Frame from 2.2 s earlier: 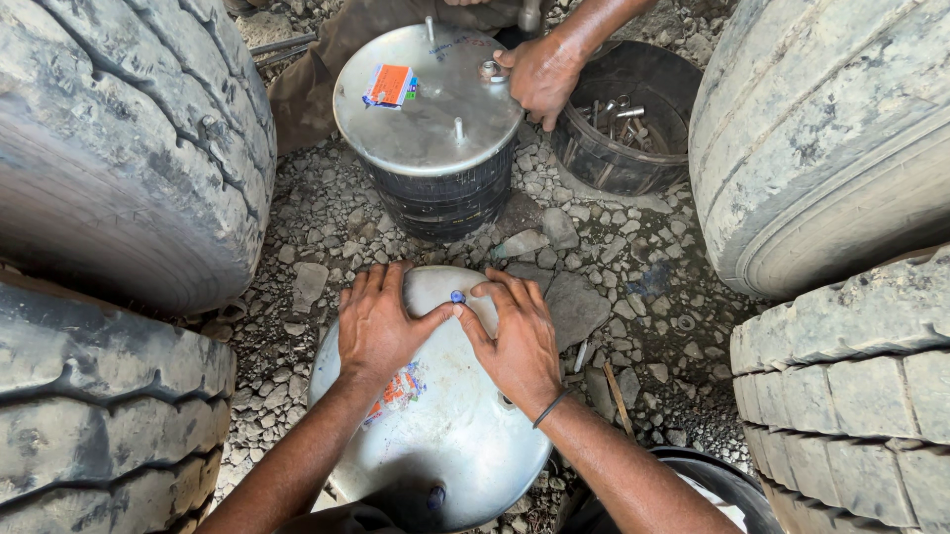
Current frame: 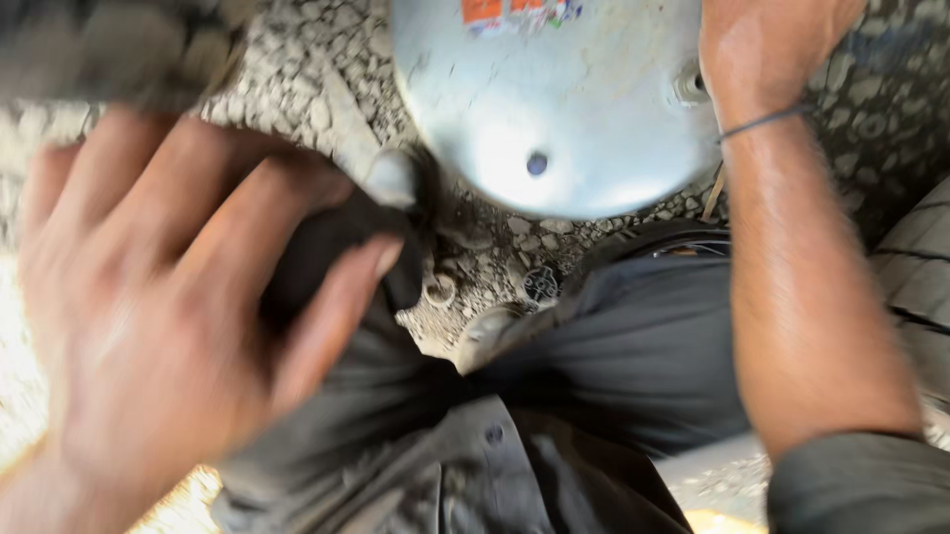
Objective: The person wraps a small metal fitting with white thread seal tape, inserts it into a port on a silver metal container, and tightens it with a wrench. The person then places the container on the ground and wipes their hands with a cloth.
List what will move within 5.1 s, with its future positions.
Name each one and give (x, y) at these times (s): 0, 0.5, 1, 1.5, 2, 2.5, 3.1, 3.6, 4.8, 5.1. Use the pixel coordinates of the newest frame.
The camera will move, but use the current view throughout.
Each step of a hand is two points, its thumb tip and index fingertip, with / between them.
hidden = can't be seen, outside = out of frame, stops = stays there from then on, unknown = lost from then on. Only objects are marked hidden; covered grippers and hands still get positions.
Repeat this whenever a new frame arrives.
small crumpled grey-white rag: hidden (610, 318) (610, 318) (620, 324) (431, 461) (483, 442) (454, 455) (462, 442) (458, 471) (460, 473)
silver combination wrench: hidden hidden hidden (633, 303) (633, 303) (633, 303) (633, 303) (633, 303) (632, 307) (640, 348)
left hand: (371, 241)/(303, 195) (323, 226)/(304, 183) (267, 434)/(235, 416) (245, 500)/(222, 477) (450, 486)/(434, 490) (477, 441)/(470, 483) (450, 457)/(457, 444) (483, 468)/(445, 467) (483, 484)/(444, 489) (482, 484)/(443, 494)

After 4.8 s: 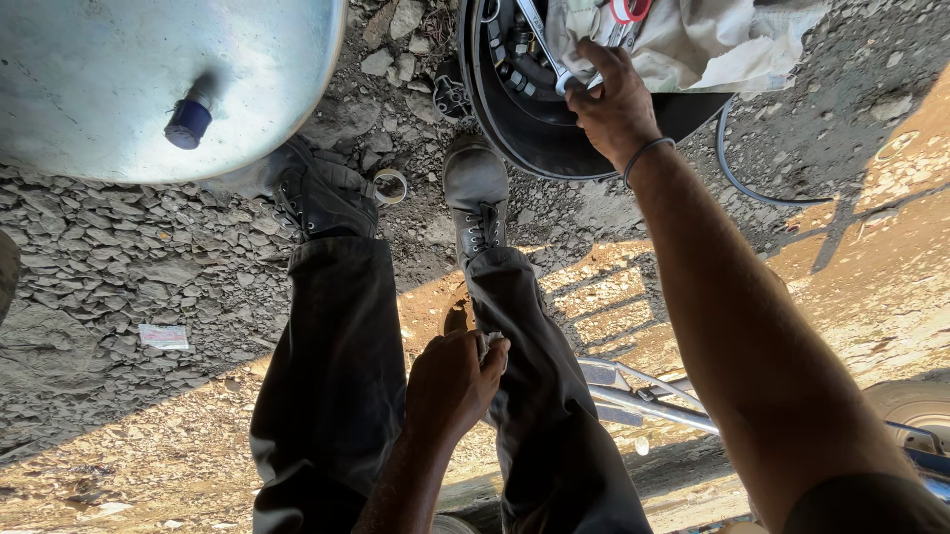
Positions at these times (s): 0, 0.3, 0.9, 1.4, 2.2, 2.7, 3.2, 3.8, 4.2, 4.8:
small crumpled grey-white rag: (485, 346) (487, 346) (485, 348) (487, 348) (487, 344) (487, 347) (484, 346) (484, 345) (473, 332) (389, 313)
large off-white cloth: (705, 44) (705, 44) (602, 59) (535, 44) (574, 70) (717, 56) (723, 33) (656, 80) (625, 60) (625, 60)
silver combination wrench: (545, 42) (580, 85) hidden hidden (620, 83) (545, 38) stops
left hand: (509, 343)/(487, 362) (507, 344)/(488, 366) (506, 347)/(479, 375) (507, 345)/(479, 378) (505, 342)/(485, 369) (504, 345)/(484, 372) (503, 345)/(482, 368) (503, 345)/(481, 375) (496, 325)/(483, 363) (396, 294)/(396, 287)
right hand: (570, 97)/(579, 56) (574, 91)/(571, 62) (617, 109)/(627, 99) (541, 56)/(555, 30) (607, 126)/(607, 124) (769, 64)/(757, 56) (795, 33)/(799, 6) (713, 102)/(702, 107) (633, 120)/(638, 120) (416, 334)/(430, 296)

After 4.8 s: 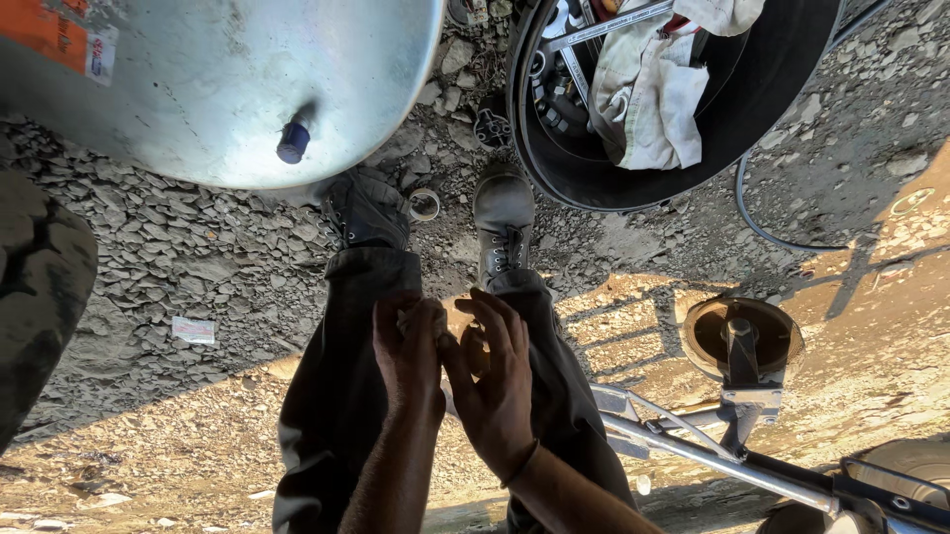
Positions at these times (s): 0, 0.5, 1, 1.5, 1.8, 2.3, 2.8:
small crumpled grey-white rag: (420, 319) (483, 259) (438, 360) (518, 375) (497, 447) (390, 425) outside
left hand: (430, 301)/(428, 295) (459, 295)/(470, 297) (434, 295)/(497, 303) (492, 341)/(533, 356) (540, 465)/(520, 449) (400, 436)/(407, 417) outside/(555, 529)
right hand: (451, 338)/(464, 305) (468, 239)/(476, 242) (405, 376)/(410, 329) (499, 401)/(523, 317) (535, 440)/(543, 379) (585, 380)/(591, 365) outside

